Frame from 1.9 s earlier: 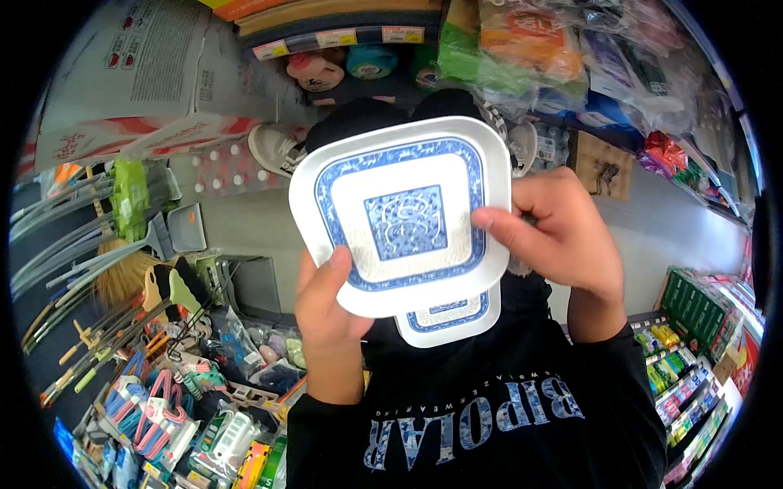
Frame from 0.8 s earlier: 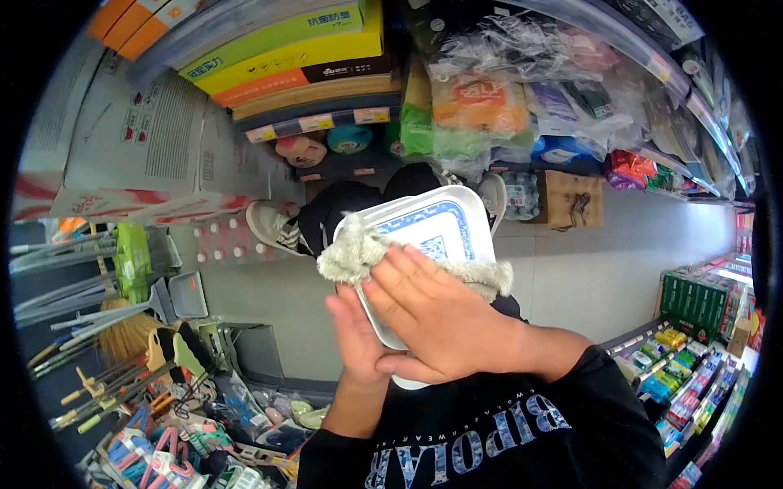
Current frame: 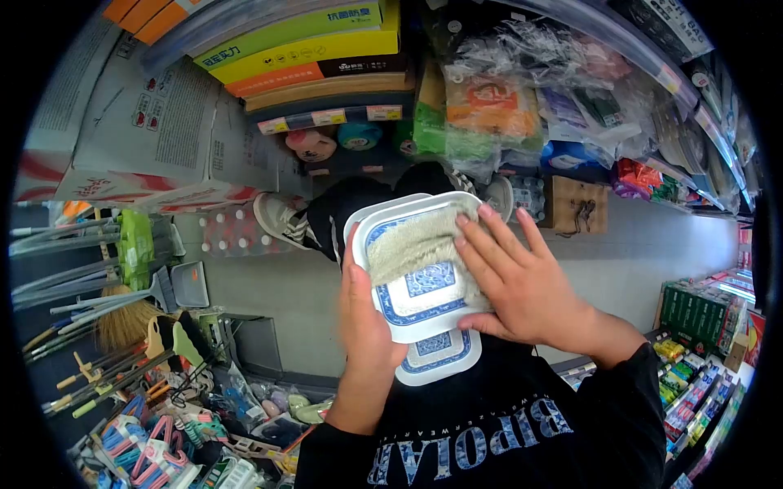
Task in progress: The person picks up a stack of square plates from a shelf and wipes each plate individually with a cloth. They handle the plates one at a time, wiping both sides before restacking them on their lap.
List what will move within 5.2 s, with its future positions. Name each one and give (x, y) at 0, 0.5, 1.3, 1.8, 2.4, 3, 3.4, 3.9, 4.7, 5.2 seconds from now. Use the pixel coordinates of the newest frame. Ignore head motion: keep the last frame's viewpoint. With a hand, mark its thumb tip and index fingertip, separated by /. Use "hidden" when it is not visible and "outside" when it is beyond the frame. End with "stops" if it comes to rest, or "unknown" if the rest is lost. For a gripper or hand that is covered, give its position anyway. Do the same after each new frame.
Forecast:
white square plate with blue pattern: (423, 268) (438, 283) (418, 264) (436, 279) (412, 253) (419, 258) (444, 301) (443, 336) (442, 283) (424, 270)
gray cleaning cloth: (431, 247) (394, 275) (453, 254) (454, 275) (454, 322) (456, 255) (470, 264) (451, 321) (480, 250) (455, 273)
left hand: (346, 264)/(362, 223) (343, 263)/(393, 233) (354, 252)/(364, 220) (343, 258)/(392, 224) (355, 254)/(355, 215) (368, 312)/(332, 261) (381, 293)/(371, 240) (406, 316)/(413, 251) (401, 284)/(380, 238) (396, 290)/(358, 249)
right hand: (461, 322)/(467, 243) (410, 370)/(396, 276) (465, 323)/(477, 248) (428, 403)/(421, 325) (480, 327)/(475, 305) (463, 272)/(464, 243) (490, 264)/(473, 249) (466, 316)/(452, 299) (489, 259)/(478, 238) (465, 280)/(457, 260)

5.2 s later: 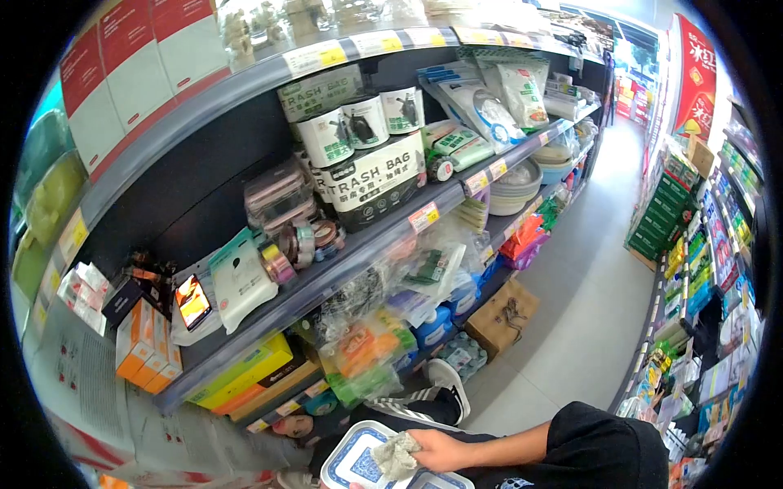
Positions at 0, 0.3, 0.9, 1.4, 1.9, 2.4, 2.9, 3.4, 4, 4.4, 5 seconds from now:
white square plate with blue pattern: (372, 466) (395, 477) (381, 479) (382, 478) (373, 469) (373, 474) outside (371, 475) outside (369, 486) outside
gray cleaning cloth: (396, 456) (395, 460) (371, 465) (370, 466) (365, 452) (371, 454) (387, 478) (375, 449) (388, 484) (379, 470) outside
left hand: (357, 482)/(329, 474) (373, 482)/(355, 464) outside/(337, 477) outside/(339, 481) (349, 477)/(327, 467) outside/(336, 478) outside/(372, 468) outside/(348, 479) outside/(384, 482) outside/(344, 488) outside/(355, 477)
right hand: (404, 456)/(393, 449) (406, 449)/(386, 445) (388, 458)/(373, 448) (389, 456)/(369, 447) (378, 448)/(369, 441) (390, 450)/(373, 435) (402, 467)/(371, 465) (384, 447)/(369, 439) (400, 472)/(367, 472) (394, 463)/(364, 452) (394, 479)/(361, 466)

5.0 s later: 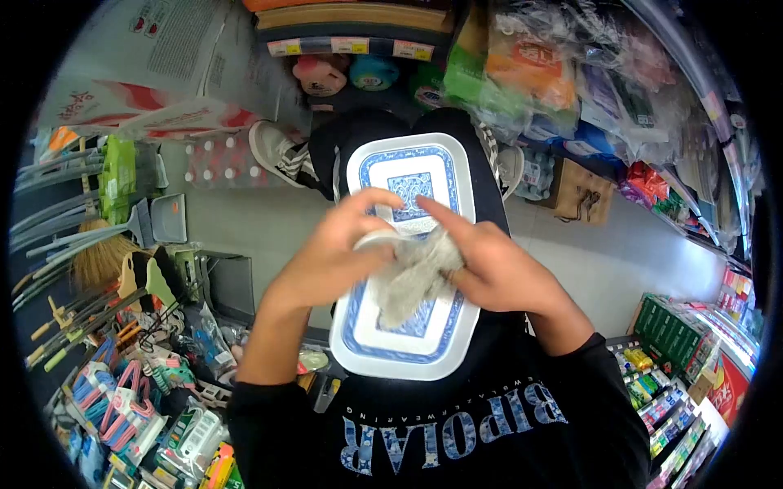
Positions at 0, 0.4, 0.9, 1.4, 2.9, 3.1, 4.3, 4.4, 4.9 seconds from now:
white square plate with blue pattern: (404, 311) (418, 294) (415, 310) (372, 250) (400, 223) (351, 237) (427, 303) (427, 301) (422, 295)
gray cleaning cloth: (416, 274) (434, 259) (421, 274) (401, 303) hidden (549, 337) (492, 284) (492, 284) (513, 272)
left hand: (389, 256)/(398, 210) (370, 271)/(387, 240) (367, 246)/(372, 224) (278, 302)/(329, 239) (304, 262)/(365, 204) (306, 340)/(319, 250) (402, 349)/(370, 322) (411, 369)/(377, 339) (358, 324)/(355, 318)
right hand: (454, 265)/(425, 201) (471, 257)/(449, 194) (468, 296)/(453, 214) (413, 355)/(380, 344) (468, 399)/(454, 404) (528, 342)/(500, 330) (478, 279)/(488, 264) (479, 280)/(487, 271) (491, 271)/(505, 269)

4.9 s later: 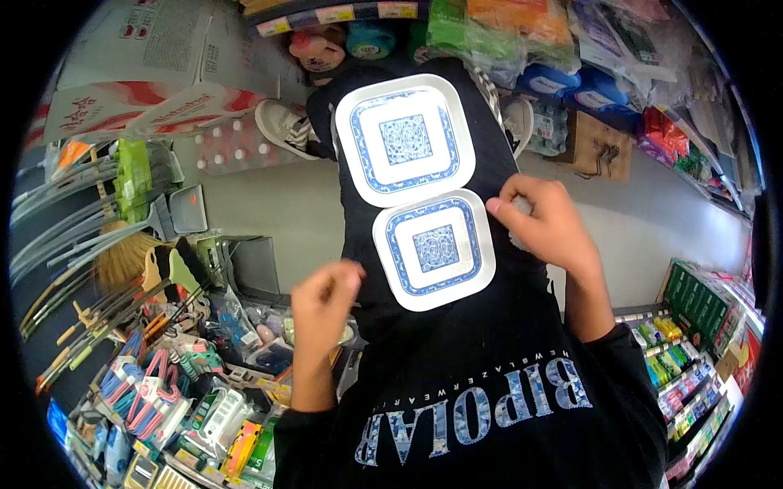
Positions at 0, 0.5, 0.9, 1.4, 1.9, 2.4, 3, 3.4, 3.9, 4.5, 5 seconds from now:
white square plate with blue pattern: (405, 139) (404, 140) (426, 134) (460, 173) (440, 155) (424, 147) (431, 162) (462, 168) (444, 163) (444, 161) (449, 175)
gray cleaning cloth: (521, 210) (475, 138) (485, 156) (499, 184) (460, 113) (369, 203) (470, 129) (390, 131) (483, 175) (428, 198) (449, 106)
left hand: (358, 276)/(356, 270) (359, 158)/(339, 128) (363, 165)/(326, 125) (391, 200)/(382, 128) (358, 159)/(361, 104) (286, 170)/(329, 111) (372, 147)/(364, 102) (347, 149)/(395, 114) (379, 138)/(376, 100) (365, 118)/(385, 97) (382, 128)/(404, 107)
right hand: (496, 209)/(513, 209) (455, 140)/(472, 137) (474, 127)/(492, 140) (481, 156)/(483, 162) (485, 142)/(452, 103) (392, 244)/(385, 216) (489, 158)/(481, 143) (402, 179)/(400, 141) (505, 203)/(498, 186) (448, 245)/(433, 228) (468, 135)/(457, 116)

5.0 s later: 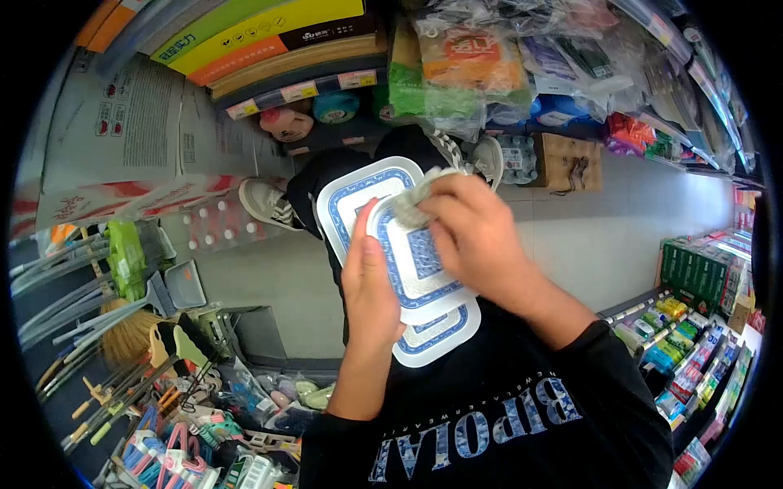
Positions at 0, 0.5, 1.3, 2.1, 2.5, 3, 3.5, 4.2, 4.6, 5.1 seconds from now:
white square plate with blue pattern: (428, 252) (405, 250) (407, 243) (395, 241) (414, 244) (428, 235) (415, 228) (426, 237) (433, 250) (433, 250)
gray cleaning cloth: (418, 199) (438, 248) (397, 278) (459, 215) (515, 202) (561, 207) (465, 233) (470, 243) (486, 231) (477, 248)
left hand: (363, 232)/(378, 200) (338, 236)/(355, 206) (331, 237)/(348, 207) (342, 250)/(329, 215) (358, 249)/(350, 215) (373, 236)/(359, 201) (355, 240)/(342, 200) (379, 262)/(341, 228) (388, 256)/(364, 214) (386, 263)/(354, 217)
right hand: (439, 222)/(426, 209) (464, 273)/(451, 256) (426, 298)/(401, 287) (477, 263)/(482, 251) (574, 171)/(556, 174) (673, 163)/(639, 150) (491, 238)/(489, 165) (480, 239)/(467, 216) (487, 261)/(497, 176) (471, 248)/(480, 183)

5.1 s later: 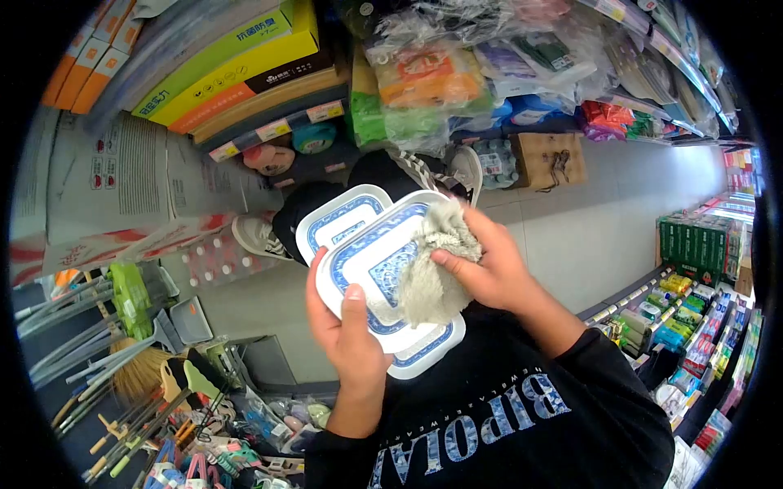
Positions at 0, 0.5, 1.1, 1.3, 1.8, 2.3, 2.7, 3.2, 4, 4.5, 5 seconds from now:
white square plate with blue pattern: (395, 270) (398, 278) (417, 332) (403, 243) (394, 293) (417, 348) (394, 267) (402, 322) (445, 355) (410, 337) (409, 327)
gray cleaning cloth: (438, 263) (440, 260) (431, 300) (443, 223) (433, 273) (422, 319) (434, 254) (430, 306) (443, 331) (432, 315) (472, 242)
left hand: (352, 287)/(322, 248) (353, 285)/(330, 249) (404, 292)/(389, 225) (322, 239)/(305, 203) (354, 291)/(343, 256) (394, 330)/(410, 274) (363, 315)/(345, 279) (376, 327)/(361, 304) (416, 353)/(410, 325) (387, 354)/(355, 328) (379, 347)/(348, 319)
right hand: (432, 264)/(436, 201) (435, 252)/(426, 232) (429, 290)/(417, 275) (440, 204)/(430, 192) (435, 266)/(414, 249) (433, 308)/(405, 303) (452, 242)/(429, 221) (425, 298)/(407, 278) (459, 323)/(428, 298) (450, 299)/(433, 277) (473, 233)/(472, 222)

